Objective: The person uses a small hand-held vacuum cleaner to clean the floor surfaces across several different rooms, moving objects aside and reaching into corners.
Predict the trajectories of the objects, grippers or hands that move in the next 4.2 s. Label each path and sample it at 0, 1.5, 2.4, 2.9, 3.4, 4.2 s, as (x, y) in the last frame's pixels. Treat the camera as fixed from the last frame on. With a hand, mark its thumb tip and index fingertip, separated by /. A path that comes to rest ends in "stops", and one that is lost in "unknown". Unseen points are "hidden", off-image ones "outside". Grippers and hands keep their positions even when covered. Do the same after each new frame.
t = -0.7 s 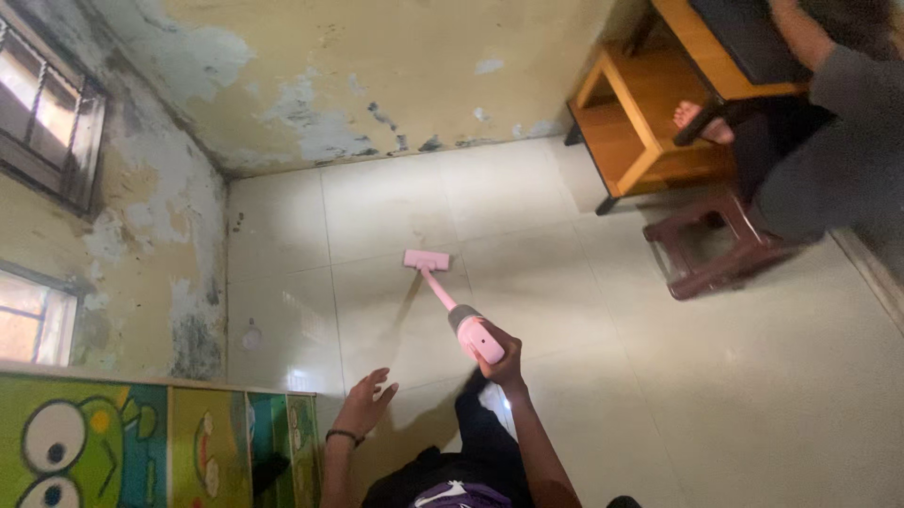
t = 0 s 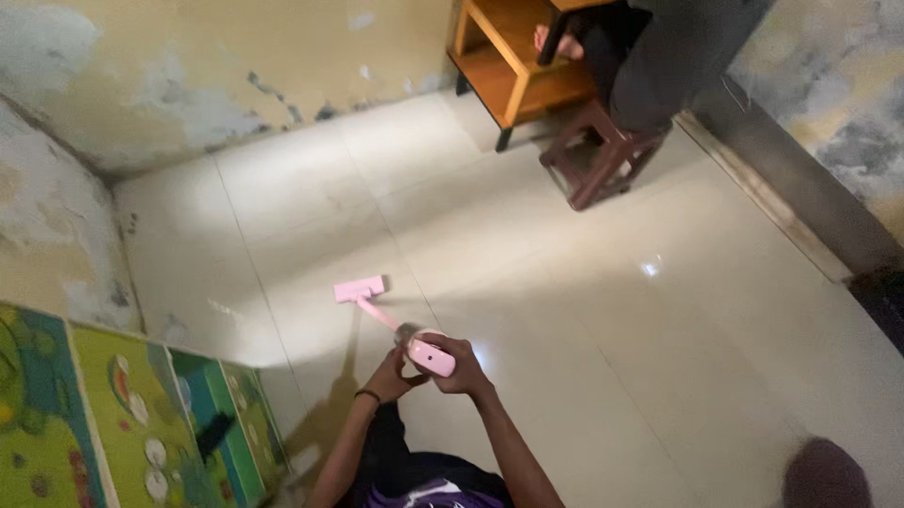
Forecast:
pink stick vacuum cleaner: (410, 337) (396, 276) (371, 105) (350, 76) (342, 81) (379, 168)
left hand: (429, 376)/(410, 327) (337, 340)/(323, 321) (334, 166)/(320, 159) (322, 155)/(308, 152) (318, 154)/(301, 153) (343, 275)/(326, 278)
right hand: (423, 363)/(420, 336) (431, 289)/(415, 274) (401, 107)/(385, 96) (379, 71)/(364, 58) (368, 74)/(352, 57) (407, 164)/(391, 148)

